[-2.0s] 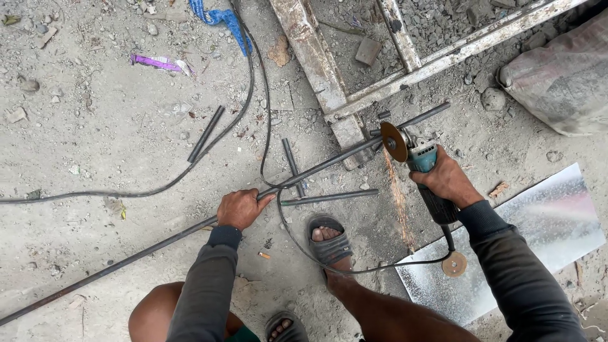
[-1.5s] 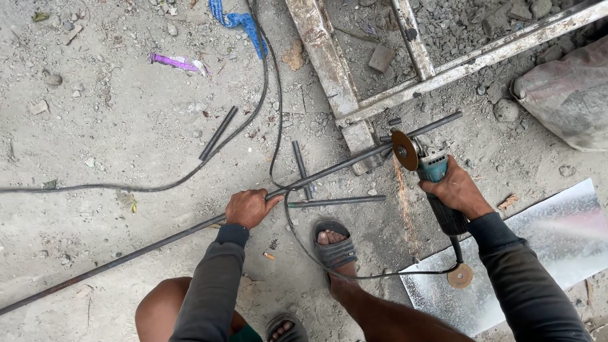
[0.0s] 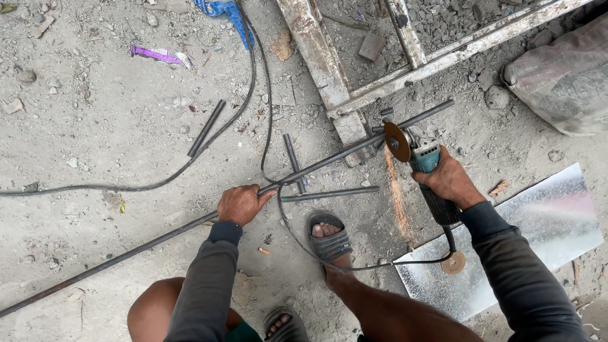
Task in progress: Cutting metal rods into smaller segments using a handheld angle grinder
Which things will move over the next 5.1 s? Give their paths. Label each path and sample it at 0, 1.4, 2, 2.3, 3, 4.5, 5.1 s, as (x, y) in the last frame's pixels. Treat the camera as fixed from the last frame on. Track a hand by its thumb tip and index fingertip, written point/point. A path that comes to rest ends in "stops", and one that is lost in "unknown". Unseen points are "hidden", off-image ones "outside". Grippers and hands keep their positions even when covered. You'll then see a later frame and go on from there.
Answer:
teal angle grinder: (427, 171) (427, 173) (426, 170) (426, 172) (425, 168) (425, 169) (487, 188)
long metal rod: (222, 211) (225, 210) (224, 211) (223, 212) (222, 211) (199, 221) (200, 220)
right hand: (407, 178)/(427, 157) (409, 181)/(428, 159) (408, 181)/(427, 159) (408, 181)/(428, 160) (408, 178)/(427, 157) (409, 177)/(426, 156) (479, 191)/(480, 181)

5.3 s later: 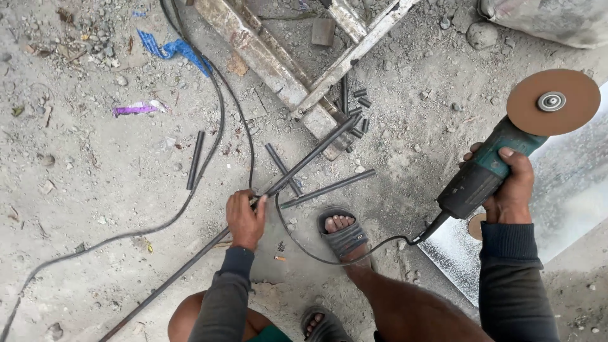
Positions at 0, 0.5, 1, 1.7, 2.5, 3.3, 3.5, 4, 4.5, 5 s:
teal angle grinder: (508, 150) (508, 144) (536, 147) (526, 139) (442, 179) (441, 162) (442, 160) (441, 164) (445, 151) (439, 146)
long metal rod: (228, 231) (198, 253) stops
short metal rod piece: (195, 160) (195, 160) (195, 160) (195, 160) (195, 160) (192, 151) (190, 144) (192, 141) (128, 92) (307, 144)
short metal rod piece: (345, 95) (345, 95) (356, 79) (385, 92) (183, 159) (188, 150) (185, 143) (184, 155) (132, 87) (141, 94)
left hand: (267, 197)/(258, 195) (377, 112)/(373, 104) (368, 92)/(366, 93) (395, 93)/(385, 93) (188, 157)/(186, 157) (190, 157)/(191, 155) (184, 152)/(188, 151) (198, 146)/(183, 137) (134, 109)/(115, 86) (302, 153)/(302, 151)
right hand: (501, 151)/(486, 143) (501, 148)/(493, 137) (531, 151)/(521, 141) (521, 145)/(508, 137) (444, 194)/(440, 143) (448, 144)/(433, 143) (448, 145)/(437, 140) (446, 147)/(431, 146) (442, 151)/(434, 143) (431, 152)/(429, 140)

